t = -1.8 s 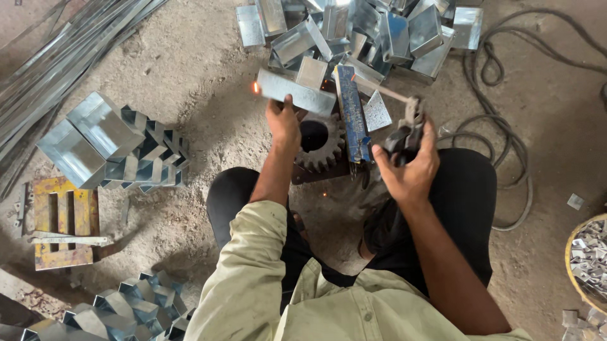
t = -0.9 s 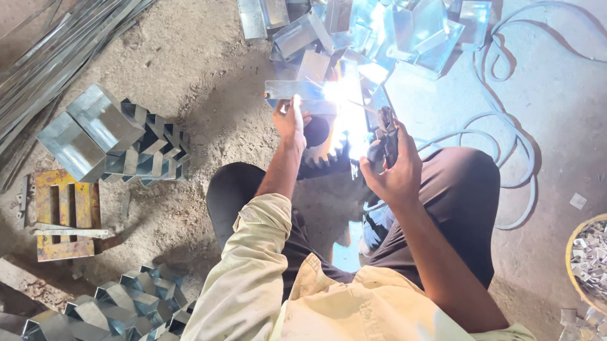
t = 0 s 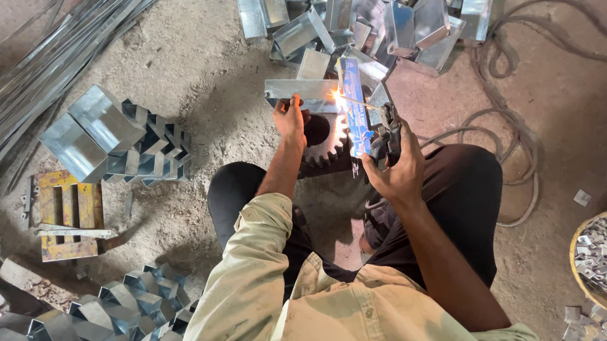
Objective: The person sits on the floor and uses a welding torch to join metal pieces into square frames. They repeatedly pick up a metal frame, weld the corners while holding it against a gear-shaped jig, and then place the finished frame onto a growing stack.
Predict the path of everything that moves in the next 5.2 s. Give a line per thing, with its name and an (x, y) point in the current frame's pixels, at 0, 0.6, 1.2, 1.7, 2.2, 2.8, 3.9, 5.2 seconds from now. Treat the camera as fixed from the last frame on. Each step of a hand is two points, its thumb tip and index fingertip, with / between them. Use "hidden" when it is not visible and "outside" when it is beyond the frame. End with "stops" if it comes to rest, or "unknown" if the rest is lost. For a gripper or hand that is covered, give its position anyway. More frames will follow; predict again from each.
welding electrode holder with rod: (388, 137) (393, 132) (393, 145) (359, 192) (373, 153) (367, 143) (382, 143) (382, 139)
rectangular sheet-metal box frame: (302, 96) (291, 95) (254, 111) hidden hidden hidden hidden hidden
rectangular sheet-metal box frame: (106, 119) (106, 119) (106, 119) (106, 119) (52, 87) (87, 127) (296, 109) (299, 108)
left hand: (295, 95)/(298, 101) (289, 94)/(292, 92) (243, 100)/(241, 103) (198, 144)/(189, 127) (126, 105)/(105, 94) (124, 133)/(120, 127) (295, 126)/(290, 95) (263, 96)/(258, 87)
right hand: (364, 152)/(397, 115) (368, 149)/(391, 121) (367, 154)/(408, 124) (340, 208)/(359, 169) (347, 166)/(388, 138) (341, 156)/(381, 127) (358, 158)/(394, 133) (357, 153)/(390, 128)

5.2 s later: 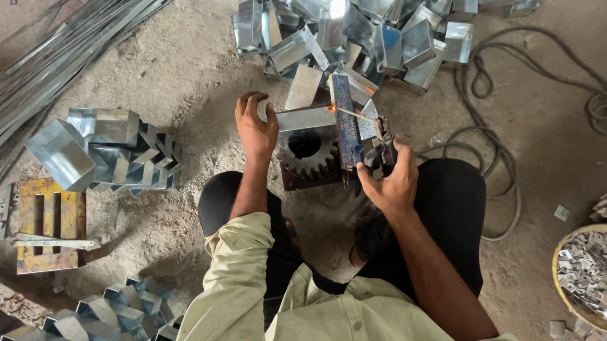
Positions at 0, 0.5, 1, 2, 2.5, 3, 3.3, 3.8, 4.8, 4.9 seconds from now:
welding electrode holder with rod: (384, 150) (383, 150) (382, 146) (393, 152) (371, 153) (373, 154) (373, 153) (385, 152) stops
rectangular sheet-metal box frame: (303, 119) (303, 119) (303, 119) (297, 104) (288, 111) (289, 110) (288, 110) (296, 112) (298, 127) (301, 122)
left hand: (268, 106)/(264, 97) (269, 106)/(266, 97) (267, 106)/(262, 95) (293, 106)/(290, 101) (284, 110)/(287, 111) (290, 111)/(292, 115) (286, 112)/(285, 113) (286, 111)/(279, 108) (305, 114)/(309, 111) (308, 112)/(312, 107)
right hand: (359, 163)/(392, 139) (360, 162)/(391, 139) (362, 164)/(388, 141) (367, 163)/(401, 144) (349, 168)/(379, 145) (353, 169)/(380, 146) (354, 167)/(380, 146) (360, 165)/(394, 146) (360, 168)/(391, 148) (359, 168)/(390, 149)

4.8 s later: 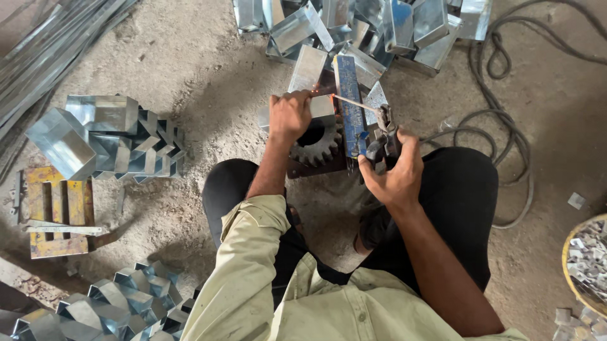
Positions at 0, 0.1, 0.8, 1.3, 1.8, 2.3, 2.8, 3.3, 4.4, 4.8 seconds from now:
welding electrode holder with rod: (384, 139) (389, 138) (382, 137) (381, 136) (392, 135) (392, 138) (385, 138) (383, 139) (402, 139) (392, 146)
rectangular sheet-metal box frame: (300, 112) (303, 106) (302, 107) (302, 107) (302, 107) (298, 106) (299, 95) (297, 94) (298, 98) (242, 61)
left hand: (307, 97)/(312, 94) (310, 96)/(314, 90) (267, 78)/(270, 71) (268, 77)/(269, 68) (246, 76)/(246, 60) (302, 116)/(295, 99) (297, 95)/(295, 95) (292, 95)/(290, 99) (285, 97)/(284, 95) (242, 52)/(232, 41)
right hand: (363, 155)/(396, 133) (362, 154)/(395, 134) (358, 153)/(390, 129) (358, 153)/(388, 128) (365, 149)/(401, 130) (366, 151)/(404, 131) (361, 154)/(395, 134) (359, 156)/(390, 135) (373, 149)/(413, 131) (368, 153)/(407, 131)

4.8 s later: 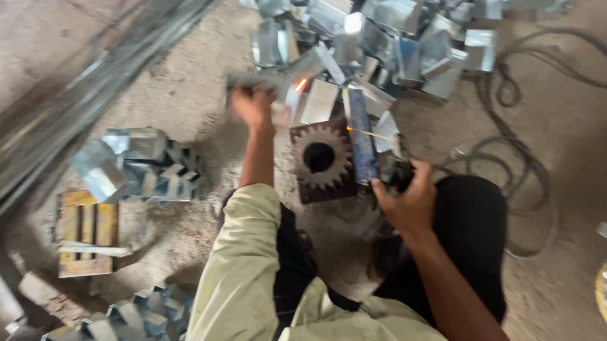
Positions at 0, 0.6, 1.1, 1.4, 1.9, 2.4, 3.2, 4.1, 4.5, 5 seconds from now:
welding electrode holder with rod: (398, 172) (404, 170) (387, 171) (389, 164) (390, 162) (392, 161) (395, 159) (394, 156) (400, 154) (396, 157)
rectangular sheet-metal box frame: (97, 170) (77, 162) (92, 153) (205, 97) (308, 137) (313, 133) stops
left hand: (260, 85)/(252, 75) (151, 145)/(111, 130) (113, 159)/(103, 151) (200, 124)/(193, 102) (297, 134)/(297, 130) (299, 130)/(295, 128) (280, 118)/(280, 113) stops
right hand: (376, 178)/(412, 158) (380, 182)/(414, 164) (367, 179)/(398, 160) (366, 172)/(400, 151) (368, 174)/(400, 156) (368, 172)/(398, 155) (371, 169)/(404, 154) (374, 169)/(400, 149) (375, 165)/(406, 151) (373, 167)/(403, 152)

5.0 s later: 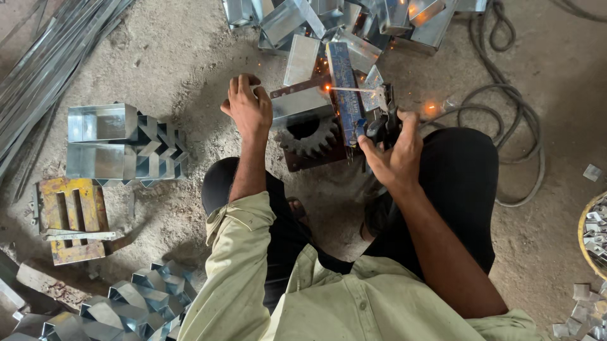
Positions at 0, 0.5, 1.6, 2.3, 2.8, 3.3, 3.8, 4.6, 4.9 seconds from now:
welding electrode holder with rod: (385, 121) (388, 117) (384, 125) (378, 125) (373, 125) (374, 124) (392, 121) (389, 125) (381, 128)
rectangular sheet-metal box frame: (299, 103) (299, 103) (286, 93) (287, 93) (287, 93) (288, 91) (290, 90) (290, 101) (291, 107)
left hand: (256, 89)/(256, 82) (256, 85)/(249, 72) (279, 91)/(276, 89) (280, 91)/(282, 98) (279, 95)/(283, 101) (272, 97)/(276, 97) (263, 99)/(275, 102) (293, 119)/(301, 118) (288, 103)/(296, 94)
right hand: (362, 135)/(393, 115) (364, 133)/(393, 110) (358, 139)/(390, 117) (351, 141)/(381, 116) (351, 143)/(385, 119) (356, 142)/(381, 117) (366, 136)/(399, 114) (362, 140)/(398, 118) (357, 144)/(389, 120)

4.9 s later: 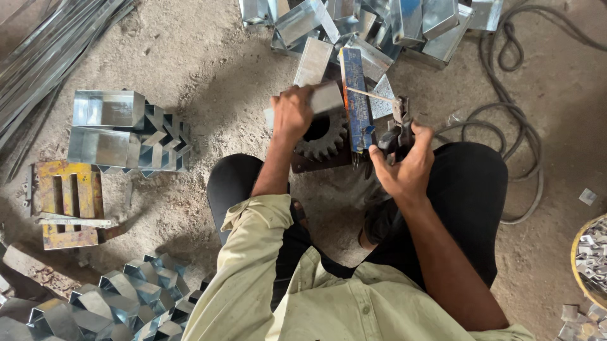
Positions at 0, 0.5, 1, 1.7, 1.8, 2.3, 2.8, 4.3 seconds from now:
welding electrode holder with rod: (398, 133) (389, 134) (388, 131) (404, 129) (404, 131) (393, 133) (386, 133) (398, 139)
rectangular sheet-metal box frame: (305, 104) (306, 109) (311, 104) (311, 104) (311, 105) (305, 90) (306, 92) (236, 84)
left hand: (302, 100)/(311, 92) (307, 98)/(315, 88) (279, 76)/(283, 64) (320, 106)/(302, 72) (317, 117)/(313, 86) (301, 89)/(292, 85) (293, 95)/(292, 98) (226, 67)/(207, 69)
right hand: (372, 146)/(406, 125) (366, 149)/(400, 128) (367, 148)/(394, 129) (376, 141)/(415, 121) (375, 142)/(414, 122) (368, 147)/(401, 127) (364, 148)/(396, 127) (375, 148)/(412, 127)

